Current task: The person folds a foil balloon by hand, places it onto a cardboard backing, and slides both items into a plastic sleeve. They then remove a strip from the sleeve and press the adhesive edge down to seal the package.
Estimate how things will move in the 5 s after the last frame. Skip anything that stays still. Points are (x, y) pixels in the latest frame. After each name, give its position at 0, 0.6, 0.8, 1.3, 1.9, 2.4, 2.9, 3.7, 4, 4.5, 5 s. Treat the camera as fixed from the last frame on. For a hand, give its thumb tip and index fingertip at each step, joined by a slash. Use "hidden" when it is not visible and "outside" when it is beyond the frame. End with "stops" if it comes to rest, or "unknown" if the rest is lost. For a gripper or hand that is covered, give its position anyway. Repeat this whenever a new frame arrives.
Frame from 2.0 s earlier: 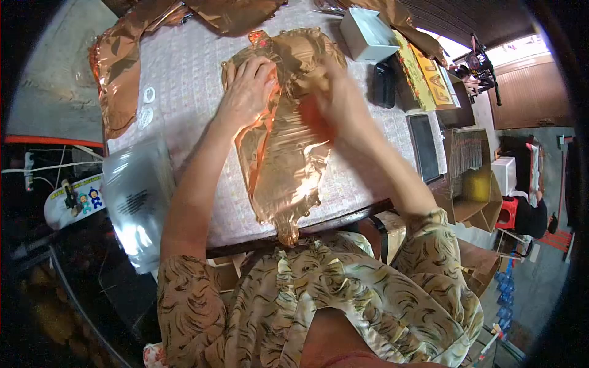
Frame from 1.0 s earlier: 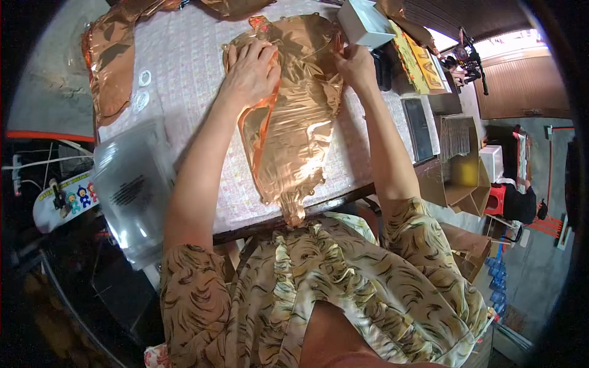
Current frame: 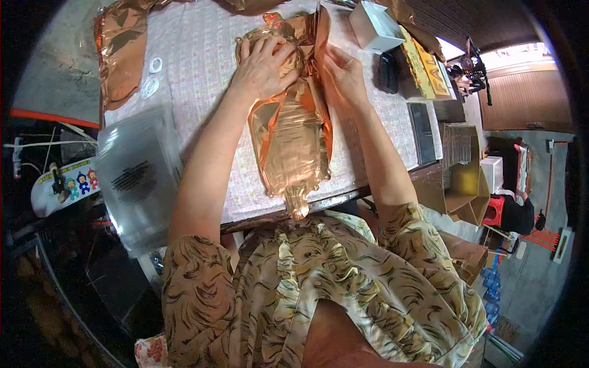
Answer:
copper foil balloon: (291, 114) (290, 113) (286, 111) (284, 112) (283, 113) (281, 113) (278, 112) (277, 112) (279, 114) (281, 121) (282, 119)
left hand: (295, 72)/(291, 45) (293, 68)/(291, 47) (283, 70)/(284, 47) (282, 69)/(288, 44) (279, 60)/(281, 42) (231, 11)/(229, 6) (294, 47)/(298, 36) (300, 44)/(310, 31) (294, 48)/(302, 31) (291, 47)/(298, 31) unknown
right hand: (321, 55)/(316, 44) (320, 68)/(322, 48) (295, 71)/(303, 50) (287, 74)/(298, 51) (283, 76)/(296, 54) unknown

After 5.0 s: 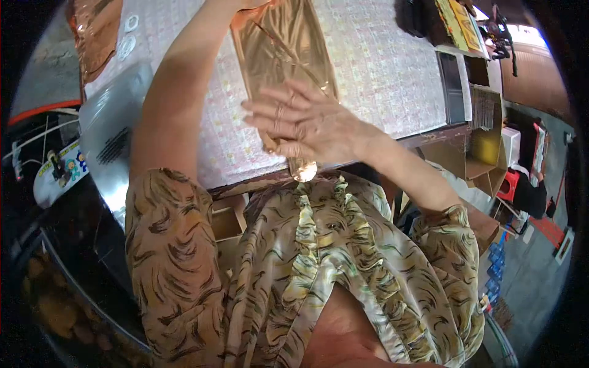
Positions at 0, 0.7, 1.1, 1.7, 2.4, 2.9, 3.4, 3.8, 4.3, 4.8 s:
copper foil balloon: (282, 57) (285, 55) hidden hidden (280, 55) (279, 55) (288, 87) (294, 112) (296, 114) (283, 77)
right hand: (277, 158)/(247, 118) (338, 45)/(324, 12) unknown

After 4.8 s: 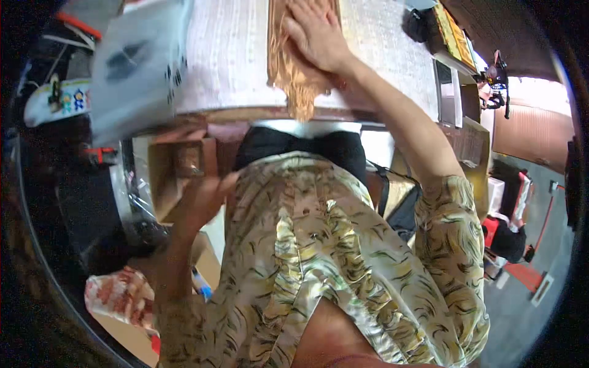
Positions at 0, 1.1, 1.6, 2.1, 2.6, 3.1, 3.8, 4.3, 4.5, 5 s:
copper foil balloon: (300, 41) (302, 20) (307, 15) (307, 14) (305, 17) (307, 11) (303, 17) (295, 26) (302, 17) (306, 21)
left hand: (230, 183)/(226, 191) (276, 52)/outside outside outside outside unknown
right hand: (284, 27)/(291, 2) (283, 28)/(295, 3) (284, 28)/(296, 3) (284, 30)/(295, 3) (282, 32)/(288, 3) (280, 37)/(282, 9) (290, 21)/outside unknown

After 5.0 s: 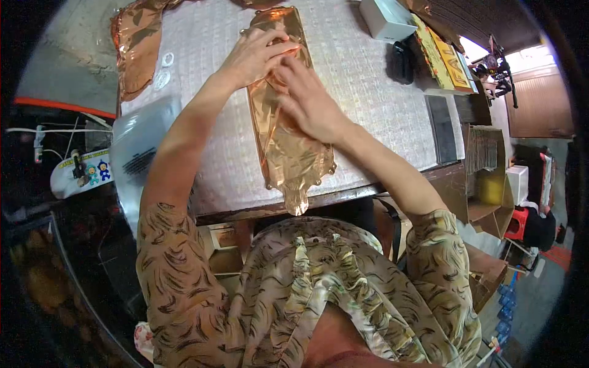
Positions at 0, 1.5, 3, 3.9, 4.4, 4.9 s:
copper foil balloon: (287, 103) (284, 99) (276, 57) (271, 56) stops
left hand: (281, 56)/(294, 46) (271, 109)/(292, 84) (254, 91)/(247, 91) stops
right hand: (284, 98)/(282, 66) (325, 81)/(310, 78) (309, 79)/(314, 66) (309, 74)/(314, 74) (308, 76)/(313, 75) (271, 68)/(285, 35)

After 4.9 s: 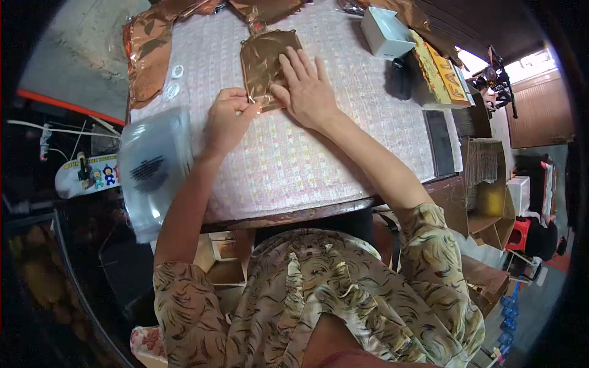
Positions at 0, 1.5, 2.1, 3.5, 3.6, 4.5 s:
copper foil balloon: (272, 70) (274, 70) (273, 69) (240, 41) (255, 87) (282, 112)
left hand: (255, 107)/(253, 108) (269, 106)/(259, 77) (261, 103)/(241, 73) (241, 65)/(211, 37) (227, 69)/(225, 44) (287, 86)/(300, 70)
right hand: (275, 85)/(289, 53) (281, 58)/(301, 38) (287, 55)/(302, 37) (291, 32)/(288, 29) (302, 77)/(296, 72) (296, 99)/(309, 69)

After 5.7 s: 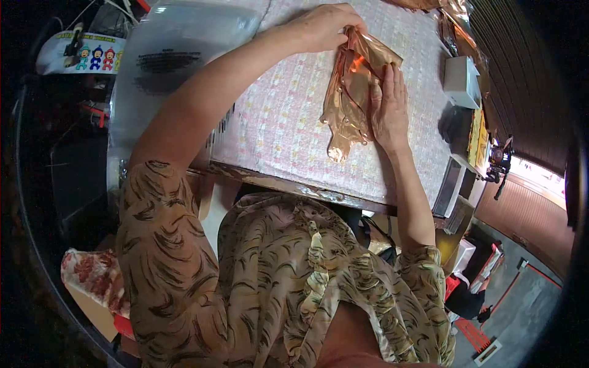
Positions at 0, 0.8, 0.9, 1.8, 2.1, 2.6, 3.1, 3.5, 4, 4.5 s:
left hand: (349, 37)/(360, 31) (341, 26)/(343, 21) (340, 26)/(343, 21) (342, 21)/(342, 21) (341, 20)/(341, 19) (341, 26)/(341, 21) (339, 26)/(340, 20) (352, 22)/(364, 12) (362, 51)/(382, 36) (366, 37)/(384, 22)

